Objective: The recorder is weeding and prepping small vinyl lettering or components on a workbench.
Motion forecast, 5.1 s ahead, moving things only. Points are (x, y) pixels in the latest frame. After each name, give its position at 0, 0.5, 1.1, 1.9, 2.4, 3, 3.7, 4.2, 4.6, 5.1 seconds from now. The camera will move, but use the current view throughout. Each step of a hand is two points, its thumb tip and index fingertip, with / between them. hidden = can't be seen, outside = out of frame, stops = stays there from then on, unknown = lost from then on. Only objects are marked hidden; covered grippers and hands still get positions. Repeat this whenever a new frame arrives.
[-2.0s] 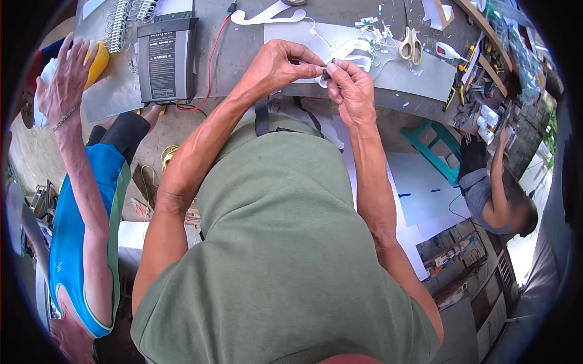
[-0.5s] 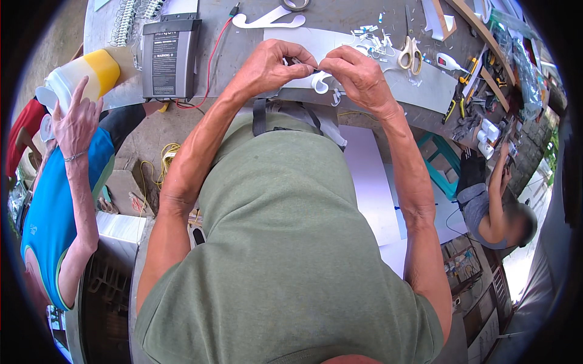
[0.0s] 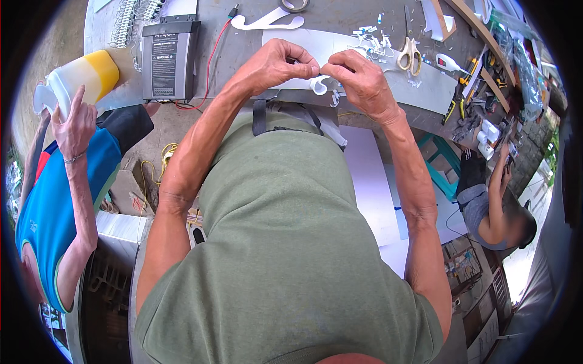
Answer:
white cut-out letter with attached wires: (322, 77) (324, 78) (324, 77) (328, 70) (328, 72) (330, 70) (333, 66) stops
small piece of black tape: (321, 72) (320, 76) (325, 74) (322, 79) (323, 75) (325, 68) (322, 69) (318, 84) (321, 89) (323, 92)
left hand: (320, 72)/(315, 73) (316, 70)/(314, 72) (317, 69)/(316, 73) (314, 80)/(314, 76) (314, 83)/(314, 75) (315, 74)/(315, 72) (315, 78)/(312, 76) (310, 82)/(311, 74) (312, 84)/(316, 81) (314, 94)/(315, 91)
right hand: (336, 74)/(324, 68) (330, 82)/(322, 67) (330, 79)/(326, 69) (324, 84)/(323, 74) (324, 80)/(325, 79) (323, 79)/(330, 73) (327, 82)/(327, 74) (323, 85)/(326, 80) (326, 87)/(326, 88) (329, 93)/(330, 85)

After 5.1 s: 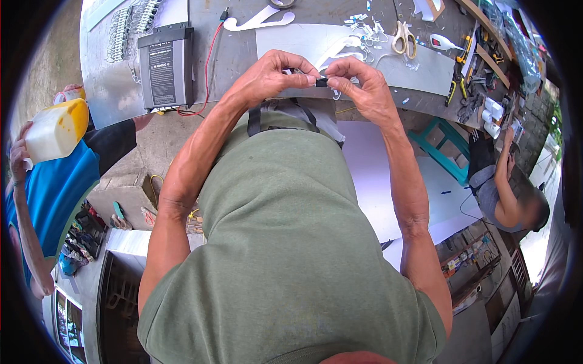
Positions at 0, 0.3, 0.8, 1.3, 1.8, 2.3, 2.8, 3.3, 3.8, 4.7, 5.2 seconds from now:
right hand: (328, 82)/(328, 75) (325, 90)/(324, 77) (322, 91)/(323, 80) (322, 96)/(324, 85) (322, 95)/(324, 86) (326, 88)/(331, 88) (327, 86)/(332, 87) (324, 89)/(336, 74) (327, 87)/(328, 78) (327, 94)/(327, 76) (324, 95)/(323, 86)

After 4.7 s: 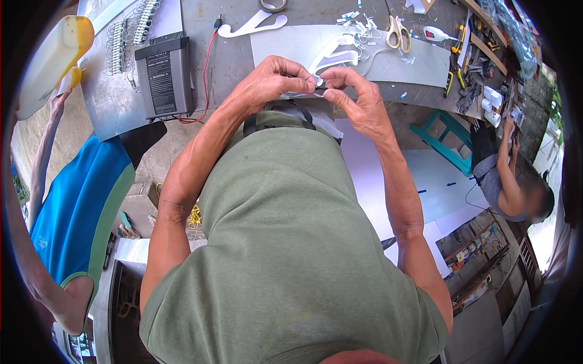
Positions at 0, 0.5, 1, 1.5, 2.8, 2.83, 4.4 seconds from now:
white cut-out letter with attached wires: (326, 56) (324, 59) (322, 61) (321, 61) (323, 58) (323, 58) (317, 67)
small piece of black tape: (320, 90) (316, 89) (314, 92) (311, 92) (312, 87) (312, 87) (307, 67)
left hand: (310, 89)/(314, 86) (305, 86)/(310, 88) (310, 91)/(310, 94) (310, 90)/(308, 93) (307, 82)/(306, 86) (307, 82)/(306, 86) (300, 71)/(301, 63)
right hand: (325, 93)/(324, 76) (322, 94)/(320, 86) (318, 97)/(320, 92) (318, 94)/(319, 91) (317, 94)/(318, 85) (317, 93)/(319, 84) (315, 63)/(321, 64)

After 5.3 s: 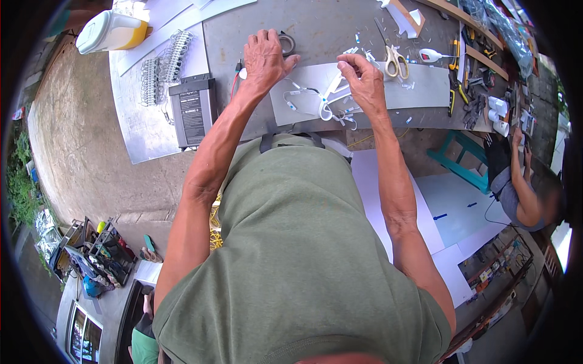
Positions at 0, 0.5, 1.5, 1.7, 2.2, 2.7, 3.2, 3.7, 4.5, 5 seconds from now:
roll of black electrical tape: (283, 44) (307, 75) (290, 92) (285, 107) (283, 123) (291, 125) (297, 126) (277, 112) (259, 100) (266, 108)
cream-handled scissors: (392, 56) (392, 56) (392, 56) (392, 56) (392, 56) (392, 56) (392, 56) (391, 59) (359, 120) (345, 117)
left hand: (294, 57)/(275, 39) (309, 93)/(312, 61) (308, 108)/(299, 83) (302, 105)/(292, 99) (303, 121)/(300, 112) (316, 121)/(319, 84) (320, 131)/(333, 99) (301, 118)/(311, 59) (281, 108)/(297, 32) (289, 118)/(311, 42)
right hand: (341, 63)/(341, 60) (334, 56)/(322, 54) (321, 81)/(326, 81) (322, 79)/(328, 82) (320, 92)/(325, 92) (326, 67)/(326, 88) (368, 47)/(362, 65) (394, 72)/(401, 69) (365, 152)/(361, 133) (352, 148)/(355, 135)

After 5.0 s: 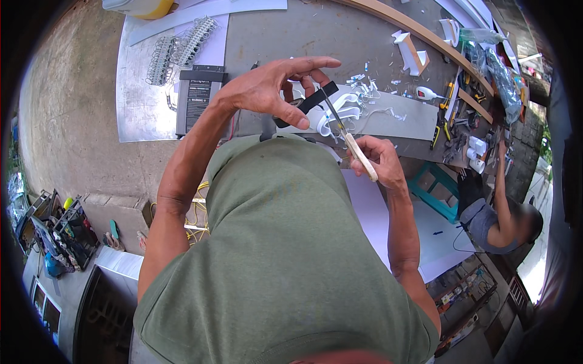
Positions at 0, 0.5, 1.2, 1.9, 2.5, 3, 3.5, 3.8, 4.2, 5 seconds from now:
roll of black electrical tape: (286, 115) (286, 117) (289, 84) (291, 63) stops
cream-handled scissors: (347, 136) (344, 135) (389, 75) (389, 85) stops
small piece of black tape: hidden (329, 92) (326, 80) (323, 71) (315, 132) (320, 122) (324, 117) (329, 115) (334, 113) (327, 112)
left hand: (307, 128)/(336, 64) (306, 130)/(337, 66) (307, 66)/(301, 23) (318, 76)/(319, 60) (307, 106)/(313, 94) (309, 118)/(308, 111) (311, 123)/(310, 118) (318, 116)/(317, 110) (319, 115)/(321, 109) (319, 111)/(320, 107)
right hand: (349, 165)/(350, 154) (347, 162)/(349, 153) (391, 88)/(398, 83) (326, 79)/(331, 74) (320, 136)/(316, 135) (325, 128)/(323, 124) (330, 123)/(327, 117) (335, 122)/(333, 116) (340, 120)/(337, 113) (332, 116)/(329, 111)

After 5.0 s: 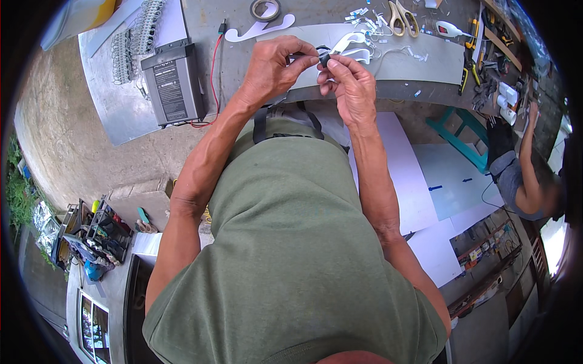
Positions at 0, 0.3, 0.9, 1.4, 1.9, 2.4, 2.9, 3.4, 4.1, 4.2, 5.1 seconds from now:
white cut-out letter with attached wires: (338, 52) (338, 52) (335, 53) (333, 54) (335, 53) (338, 53) (338, 56) (333, 64) (333, 68) (333, 69) (332, 73)
small piece of black tape: (325, 60) (324, 62) (324, 64) (324, 65) (329, 65) (330, 61) (325, 57) (320, 64) (324, 66) (324, 67) (322, 76)
left hand: (314, 60)/(315, 55) (314, 62)/(315, 56) (314, 63)/(314, 57) (310, 62)/(313, 58) (320, 65)/(320, 55) (323, 66)/(321, 60) (315, 59)/(314, 57) (312, 62)/(315, 57) (310, 65)/(315, 60) (311, 66)/(317, 61) (313, 77)/(315, 69)
right hand: (333, 63)/(328, 58) (331, 63)/(326, 59) (330, 65)/(326, 61) (343, 66)/(331, 63) (336, 61)/(333, 63) (338, 59)/(335, 61) (336, 71)/(326, 72) (329, 68)/(324, 56) (338, 58)/(326, 60) (335, 54)/(325, 62) (329, 77)/(330, 71)

